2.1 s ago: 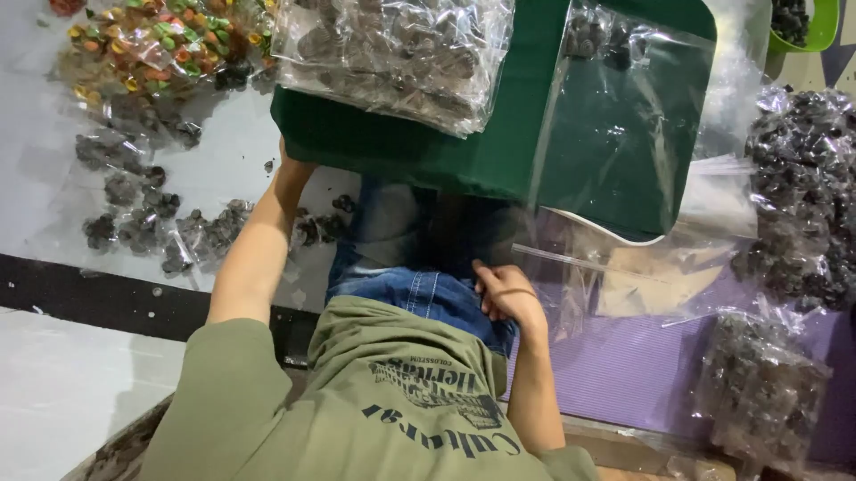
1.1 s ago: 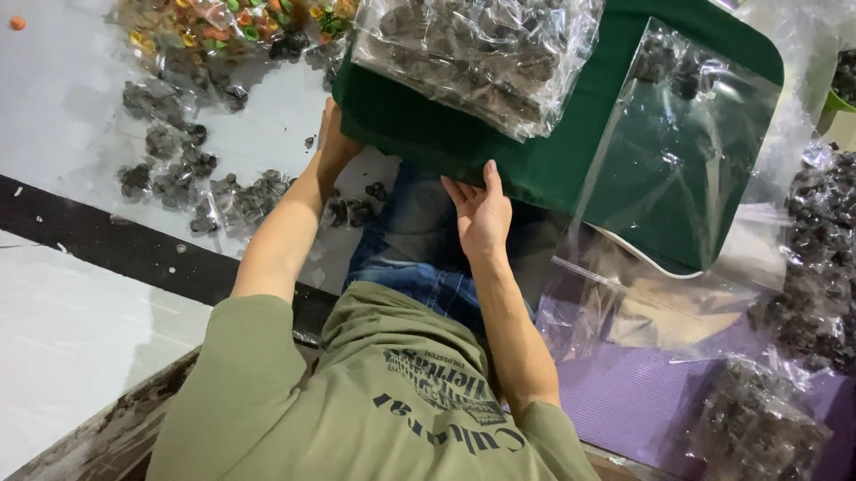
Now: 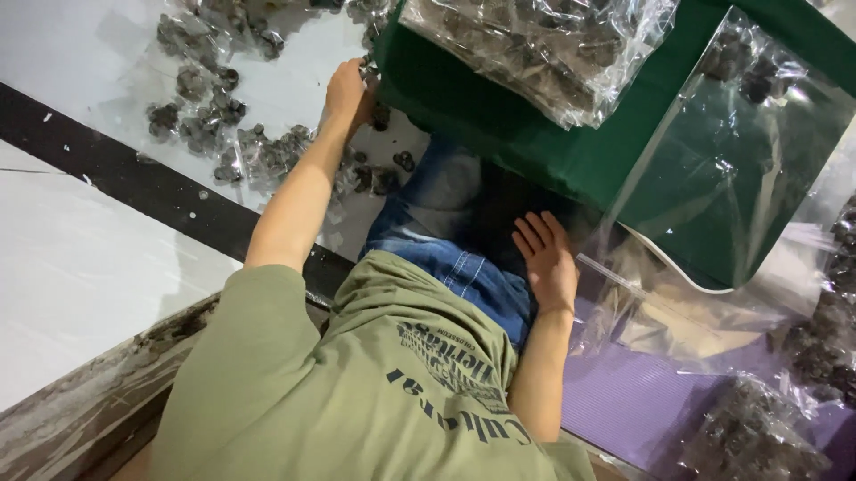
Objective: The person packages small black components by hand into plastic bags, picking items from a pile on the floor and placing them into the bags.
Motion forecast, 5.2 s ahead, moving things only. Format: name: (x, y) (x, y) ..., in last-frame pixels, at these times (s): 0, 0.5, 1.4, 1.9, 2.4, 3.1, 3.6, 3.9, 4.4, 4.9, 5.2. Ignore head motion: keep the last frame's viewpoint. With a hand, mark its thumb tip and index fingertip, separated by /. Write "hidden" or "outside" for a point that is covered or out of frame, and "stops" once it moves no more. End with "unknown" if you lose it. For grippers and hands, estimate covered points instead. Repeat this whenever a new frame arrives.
small packet of black pieces: hidden (368, 70) (368, 81) (367, 87) (339, 90) (544, 221) (566, 252) (589, 250) (599, 262) (645, 332) (651, 348)
left hand: (371, 79)/(366, 63) (373, 69)/(362, 64) (372, 71)/(361, 64) (363, 78)/(362, 62) (323, 47)/(306, 5) (559, 221)/(564, 192) (560, 224)/(588, 216) (568, 239)/(589, 239) (589, 258)/(605, 245) (643, 288)/(679, 267) (638, 265)/(664, 257)
right hand: (558, 232)/(544, 214) (555, 229)/(539, 210) (556, 231)/(542, 211) (555, 235)/(540, 215) (510, 252)/(503, 234) (564, 212)/(560, 207) (591, 230)/(584, 232) (605, 248)/(602, 259) (614, 289)/(649, 245) (653, 347)/(670, 328) (657, 361)/(669, 350)

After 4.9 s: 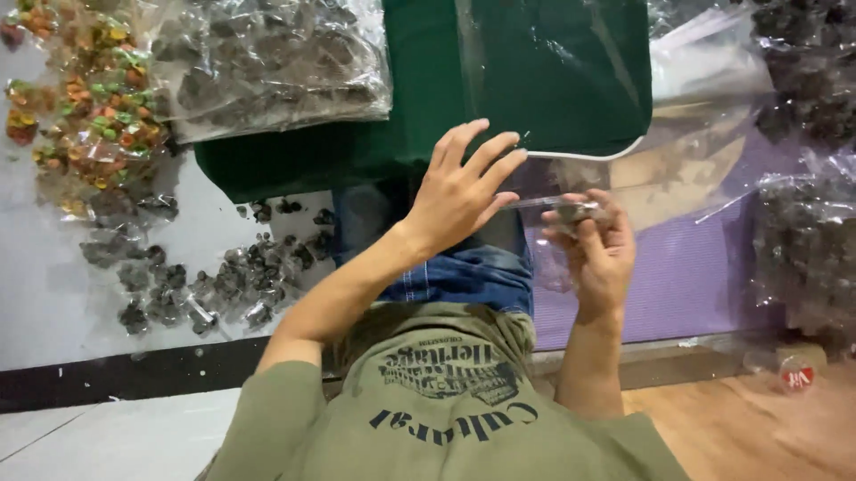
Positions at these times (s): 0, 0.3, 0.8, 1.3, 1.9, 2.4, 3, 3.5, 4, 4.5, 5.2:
large clear plastic bag: (555, 73) (555, 73) (562, 67) (565, 67) (570, 70) (569, 68) (572, 68) (573, 65) (569, 57) (573, 41) (566, 20)
small packet of black pieces: (575, 214) (600, 221) (602, 216) (613, 207) (567, 188) (573, 192) (572, 156) (569, 142) (560, 97) (582, 11) hidden
left hand: (521, 184)/(526, 148) (523, 162)/(530, 142) (532, 152)/(535, 139) (532, 151)/(529, 144) (538, 152)/(536, 148) (537, 146)/(540, 141) (547, 140)/(551, 137) (546, 138)/(555, 133) (553, 145)/(558, 134) (553, 146)/(563, 134) (566, 143)/(572, 131)
right hand: (589, 223)/(596, 195) (612, 230)/(619, 212) (610, 228)/(621, 207) (622, 218)/(640, 200) (567, 189)/(578, 185) (567, 194)/(582, 192) (579, 167)/(577, 162) (583, 155)/(577, 143) (550, 138)/(566, 92) (536, 61)/(577, 19) outside

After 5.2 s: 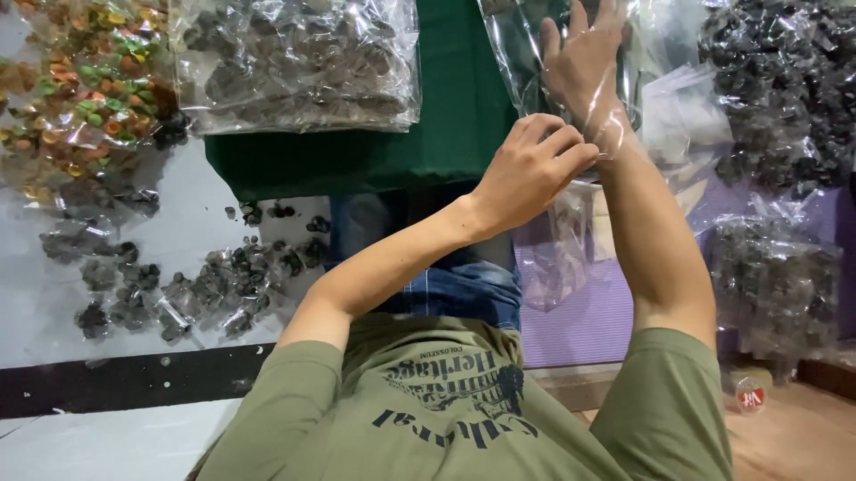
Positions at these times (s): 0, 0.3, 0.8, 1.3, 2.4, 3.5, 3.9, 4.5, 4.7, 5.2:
large clear plastic bag: (568, 56) (567, 54) (561, 54) (559, 56) (541, 81) stops
small packet of black pieces: hidden hidden hidden hidden hidden (152, 307) (178, 273) (423, 254) (499, 175) (530, 187)
left hand: (584, 162)/(592, 151) (586, 160)/(602, 143) (588, 159)/(603, 143) (582, 148)/(593, 136) (312, 299)/(332, 282) (149, 309)/(139, 305) (157, 276)/(154, 263) (421, 239)/(437, 222) (501, 210)/(455, 110) (541, 158)/(548, 153)
right hand: (546, 21)/outside (543, 22)/outside (541, 28)/outside (537, 21)/outside (518, 293)/(483, 251) (489, 284)/(466, 248) (473, 299)/(449, 256) (426, 262)/(419, 246) (482, 210)/(485, 182) (557, 173)/(549, 158)

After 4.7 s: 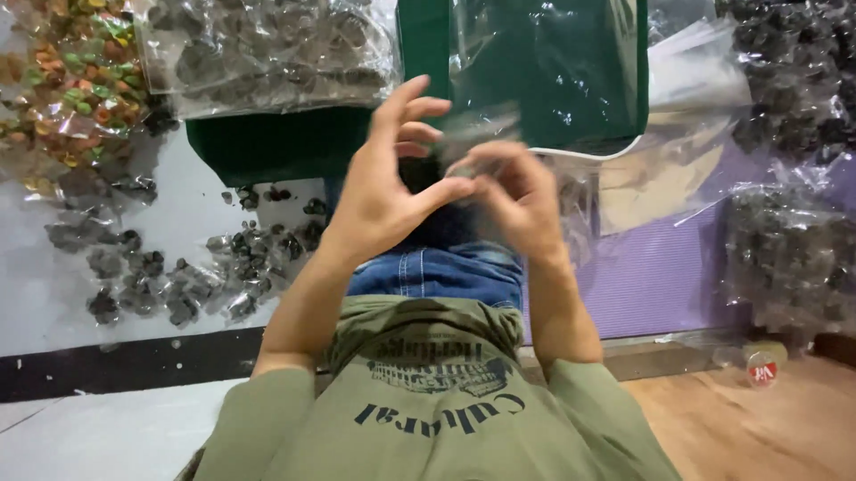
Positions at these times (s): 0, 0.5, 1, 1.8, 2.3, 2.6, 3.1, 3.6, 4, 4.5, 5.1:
large clear plastic bag: (546, 64) (546, 64) (546, 64) (545, 62) (552, 65) (557, 61) (556, 40) (556, 36) stops
small packet of black pieces: (476, 150) (505, 161) (531, 189) (603, 189) (567, 164) (567, 138) (561, 110) (573, 66) (589, 28) (590, 17) (595, 8)
left hand: (473, 187)/(419, 80) (512, 130)/(520, 124) (515, 179)/(533, 175) (517, 136)/(517, 135) (529, 123)/(533, 122) (540, 120)/(543, 117) (541, 123)/(547, 115) (544, 126)/(553, 117) (550, 126)/(561, 115) stops
right hand: (460, 187)/(463, 157) (535, 145)/(527, 130) (580, 185)/(542, 176) (614, 200)/(629, 177) (565, 189)/(583, 173) (560, 170)/(565, 154) (547, 152)/(551, 112) (535, 128)/(557, 73) (526, 66)/(571, 31) (514, 76)/(557, 45) (516, 36)/(559, 21)

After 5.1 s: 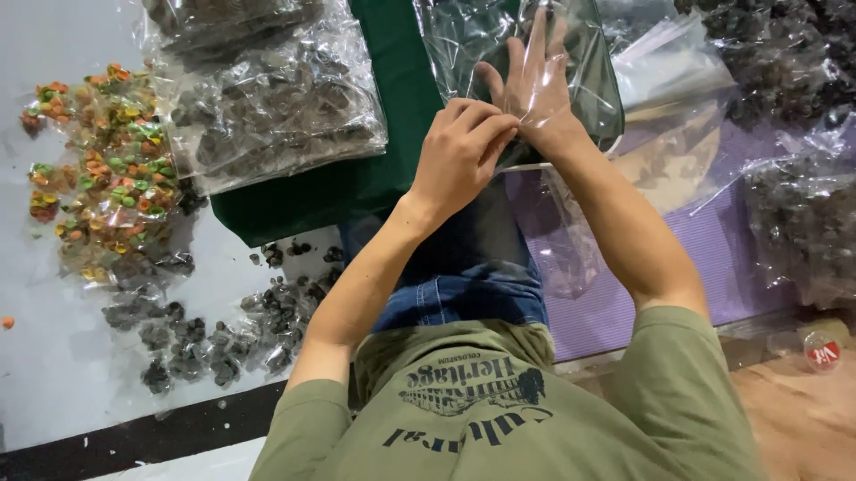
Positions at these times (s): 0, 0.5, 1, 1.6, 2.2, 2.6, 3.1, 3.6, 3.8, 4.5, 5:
large clear plastic bag: (519, 51) (517, 51) (515, 53) (512, 47) (503, 39) (511, 52) (513, 50) stops
left hand: (511, 132)/(514, 122) (511, 135)/(516, 127) (514, 135)/(518, 128) (516, 137)/(520, 128) (517, 132)/(519, 123) (516, 128)/(524, 111) (495, 125)/(513, 83) (469, 135)/(475, 85) (461, 151)/(474, 98) (460, 167)/(480, 116) (462, 166)/(484, 119)
right hand: (479, 62)/(515, 40) (484, 53)/(529, 36) (485, 42)/(525, 16) (482, 36)/(537, 2) (485, 10)/outside outside (487, 19)/outside (504, 8)/(496, 33) (491, 6)/outside outside outside

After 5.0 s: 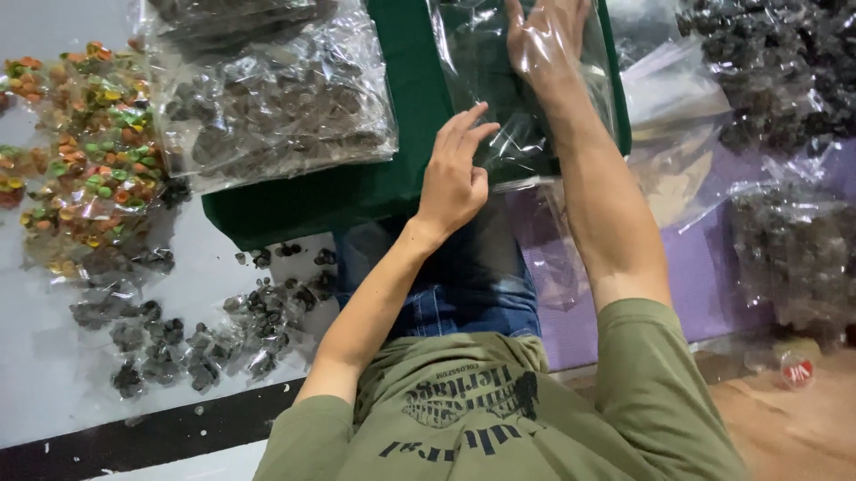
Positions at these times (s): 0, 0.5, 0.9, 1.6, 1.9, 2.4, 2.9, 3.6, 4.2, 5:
large clear plastic bag: (524, 64) (511, 48) (503, 61) (506, 80) stops
small packet of black pieces: hidden hidden hidden hidden hidden hidden hidden (112, 413) (205, 318) (457, 283)
left hand: (469, 173)/(494, 127) (466, 174)/(492, 128) (467, 168)/(491, 122) (446, 204)/(457, 179) (373, 258)/(376, 256) (168, 336)/(150, 337) (105, 414)/(96, 432) (104, 418)/(104, 410) (202, 323)/(193, 296) (450, 289)/(449, 266)

